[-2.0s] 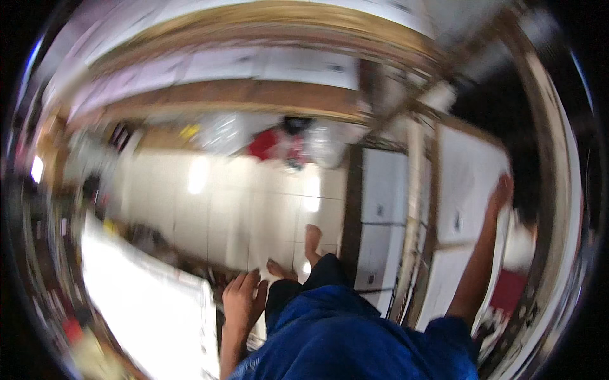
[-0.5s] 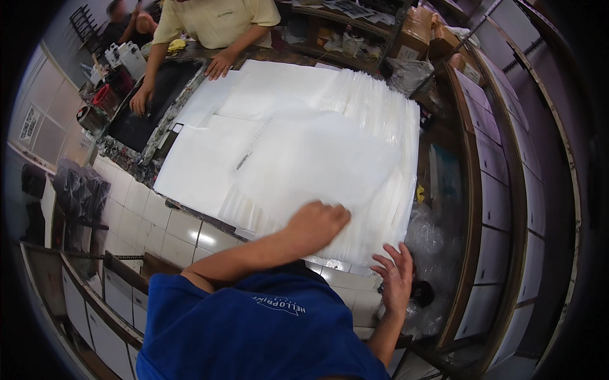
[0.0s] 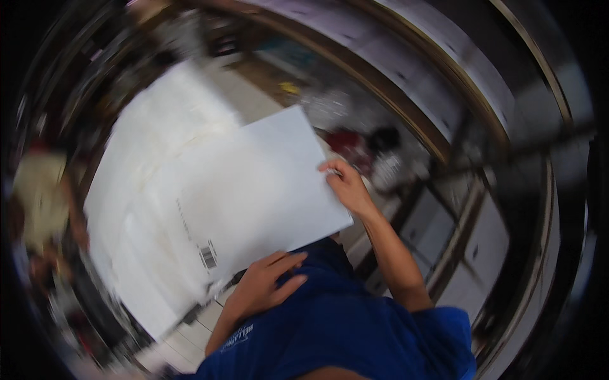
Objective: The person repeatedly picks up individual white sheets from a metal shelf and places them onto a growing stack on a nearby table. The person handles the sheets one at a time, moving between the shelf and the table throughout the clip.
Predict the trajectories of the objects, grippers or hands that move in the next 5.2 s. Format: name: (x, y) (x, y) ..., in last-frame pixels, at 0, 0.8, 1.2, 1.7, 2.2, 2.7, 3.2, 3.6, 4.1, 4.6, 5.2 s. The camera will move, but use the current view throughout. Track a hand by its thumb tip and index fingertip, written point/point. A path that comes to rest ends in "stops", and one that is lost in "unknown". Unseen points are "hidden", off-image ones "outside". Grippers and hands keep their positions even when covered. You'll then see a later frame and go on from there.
white printed sheet: (255, 195) (405, 237) (421, 257) (425, 260) (426, 230) stops
white printed sheet: hidden hidden hidden hidden hidden (82, 274) (90, 240) (141, 254) (285, 256) (371, 261) (390, 286)
left hand: (304, 278)/(306, 257) (283, 284)/(280, 281) (274, 295)/(271, 292) (282, 287)/(280, 285) (329, 261)/(327, 258) (154, 258)/(146, 247) (122, 248)/(120, 247) (218, 284)/(215, 280) (260, 361)/(274, 358) (249, 322)/(250, 323) (253, 322)/(252, 322)
right hand: (335, 178)/(325, 169) (437, 257)/(437, 257) (448, 272)/(447, 272) (455, 272)/(456, 273) (412, 219)/(414, 215) (340, 239)/(340, 242) (333, 240)/(333, 242) (241, 273)/(237, 252) (352, 281)/(350, 275) (402, 298)/(400, 295) (423, 305)/(422, 306)

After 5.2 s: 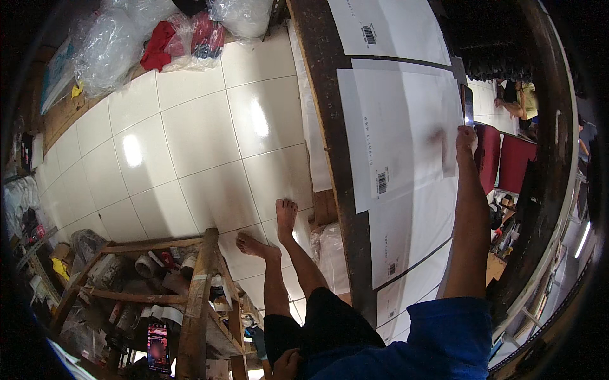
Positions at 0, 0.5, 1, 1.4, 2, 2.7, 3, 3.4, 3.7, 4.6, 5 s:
white printed sheet: (402, 135) (408, 124) stops
white printed sheet: hidden hidden hidden hidden outside outside (301, 363) (371, 254) (385, 218) (404, 213) (411, 235)
left hand: (297, 353)/(298, 348) (297, 353)/(296, 348) (305, 353)/(304, 346) outside outside outside outside (294, 376)/(295, 371) (299, 370)/(299, 365) (304, 370)/(302, 365) outside/(310, 374)
right hand: (460, 126)/(459, 127) (467, 122)/(465, 121) (455, 115)/(457, 109) (311, 199)/(308, 197) (304, 308)/(303, 306) outside (401, 342)/(396, 344) (434, 257)/(431, 256) (446, 215)/(445, 212) (461, 206)/(462, 205) (384, 255)/(382, 250)

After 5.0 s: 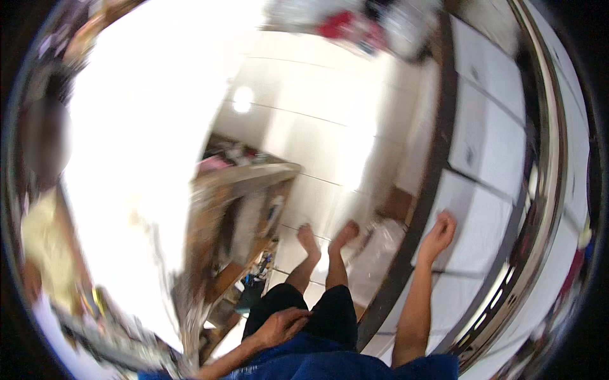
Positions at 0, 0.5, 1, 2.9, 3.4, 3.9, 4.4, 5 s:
white printed sheet: hidden (76, 274) (66, 264) (425, 301) (429, 300) (418, 308) stops
left hand: (304, 322)/(308, 314) (122, 279)/(102, 266) (121, 277)/(106, 261) (270, 340)/(268, 331) (273, 340)/(272, 331) (277, 337)/(276, 329) (235, 358)/(229, 353) (162, 266)/(141, 245)
right hand: (444, 220)/(443, 217) (365, 243)/(364, 245) (328, 289)/(328, 276) (470, 311)/(470, 308) (474, 308)/(475, 306) (461, 305)/(467, 301) (345, 297)/(342, 296) (360, 300)/(358, 297)

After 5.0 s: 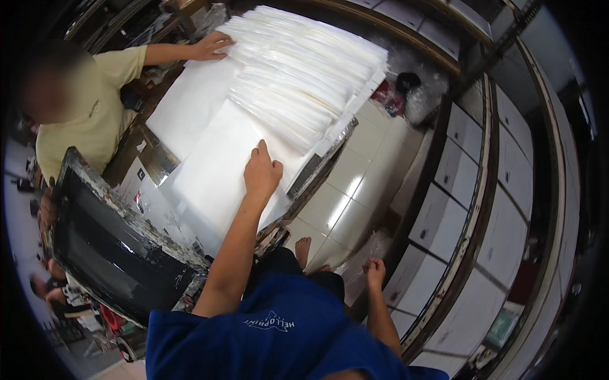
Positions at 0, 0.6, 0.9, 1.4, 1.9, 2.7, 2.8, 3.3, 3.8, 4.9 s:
white printed sheet: (224, 176) (369, 294) (378, 334) (366, 317) (371, 332) (381, 338) (380, 337) (376, 339) stops
left hand: (276, 162)/(262, 143) (330, 291)/(338, 286) (328, 339)/(337, 334) (266, 310)/(268, 302) (255, 322)/(256, 311) unknown
right hand: (372, 261)/(370, 260) (340, 284)/(335, 273) (356, 325)/(353, 317) (375, 347)/(375, 344) (407, 349)/(408, 348) (417, 350)/(418, 348) (417, 349)/(419, 348) (358, 325)/(361, 322) (301, 335)/(300, 335) (304, 376)/(307, 361)

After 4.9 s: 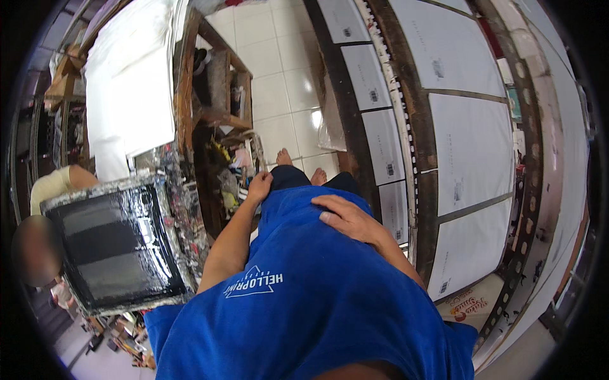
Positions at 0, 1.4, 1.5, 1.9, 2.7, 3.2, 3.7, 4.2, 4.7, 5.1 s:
white printed sheet: hidden hidden hidden hidden hidden (99, 163) (99, 163) (99, 163) (99, 163) (116, 114)
left hand: (271, 174)/(270, 176) (267, 178)/(269, 179) (264, 172)/(266, 173) (254, 152)/(257, 155) (239, 97)/(239, 92) (178, 98)/(162, 94) (193, 106)/(173, 101) (187, 102)/(173, 101) (119, 95)/(111, 97) (131, 72)/(122, 78)
right hand: (323, 218)/(317, 199) (366, 197)/(366, 198) (365, 194)/(365, 196) (359, 171)/(360, 176) (339, 125)/(341, 130) (328, 105)/(331, 108) (320, 101)/(323, 103) (328, 106)/(331, 108) (320, 109)/(324, 112) (333, 118)/(336, 120)

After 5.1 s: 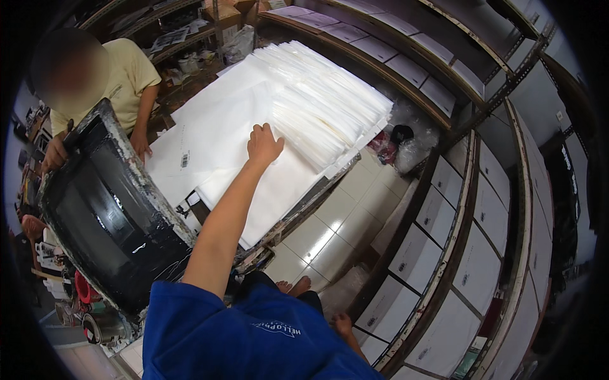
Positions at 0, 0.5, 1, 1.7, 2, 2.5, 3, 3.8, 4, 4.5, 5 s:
white printed sheet: (226, 138) (261, 131) (346, 272) (297, 371) outside outside outside outside outside hidden hidden
white printed sheet: hidden hidden hidden hidden hidden hidden hidden hidden hidden (217, 155) (236, 143)
left hand: (275, 140)/(266, 129) (292, 168)/(294, 155) (336, 333)/(354, 324) (258, 337)/(258, 332) (214, 350)/(212, 335) (214, 355)/(217, 336) (211, 354)/(216, 336) (221, 354)/(222, 336) (236, 346)/(236, 335) (316, 253)/(314, 242) (271, 148)/(267, 138)
right hand: (335, 315)/(334, 315) (340, 304)/(338, 307) (371, 320)/(374, 311) outside outside outside outside outside (286, 365)/(285, 363) (339, 325)/(339, 324) (383, 240)/(380, 238)

